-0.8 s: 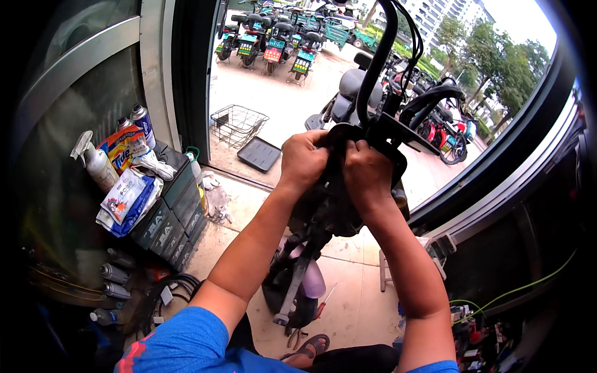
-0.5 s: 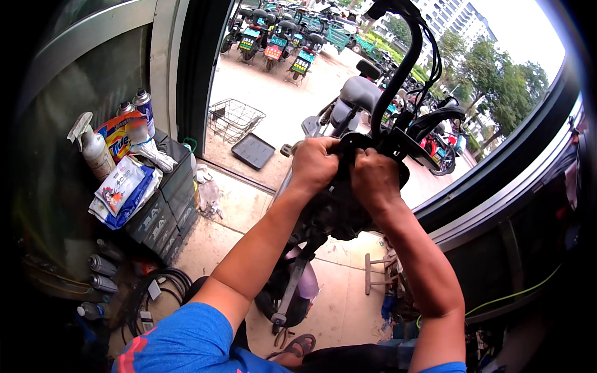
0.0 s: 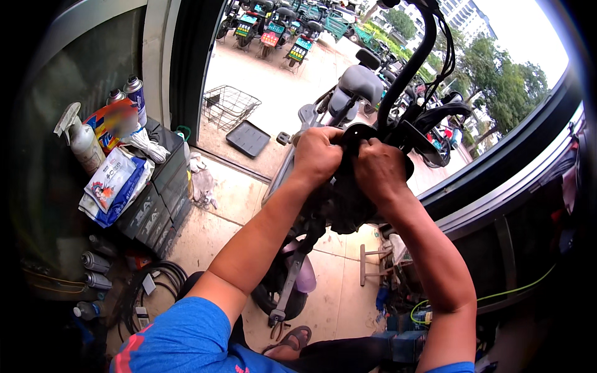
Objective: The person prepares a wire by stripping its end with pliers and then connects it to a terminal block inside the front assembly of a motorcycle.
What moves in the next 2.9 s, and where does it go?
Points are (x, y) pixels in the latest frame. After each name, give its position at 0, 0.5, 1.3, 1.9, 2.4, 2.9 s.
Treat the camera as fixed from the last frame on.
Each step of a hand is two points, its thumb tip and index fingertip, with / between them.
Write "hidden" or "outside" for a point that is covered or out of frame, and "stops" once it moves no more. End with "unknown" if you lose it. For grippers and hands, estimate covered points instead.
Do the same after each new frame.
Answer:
left hand: (341, 145)/(347, 137) (340, 144)/(344, 136) (343, 146)/(350, 131) (328, 133)/(328, 120) (323, 133)/(337, 133) (276, 142)/(282, 132)
right hand: (364, 154)/(364, 152) (360, 154)/(364, 150) (356, 150)/(360, 144) (358, 157)/(363, 145) (358, 153)/(360, 147) (356, 236)/(360, 226)

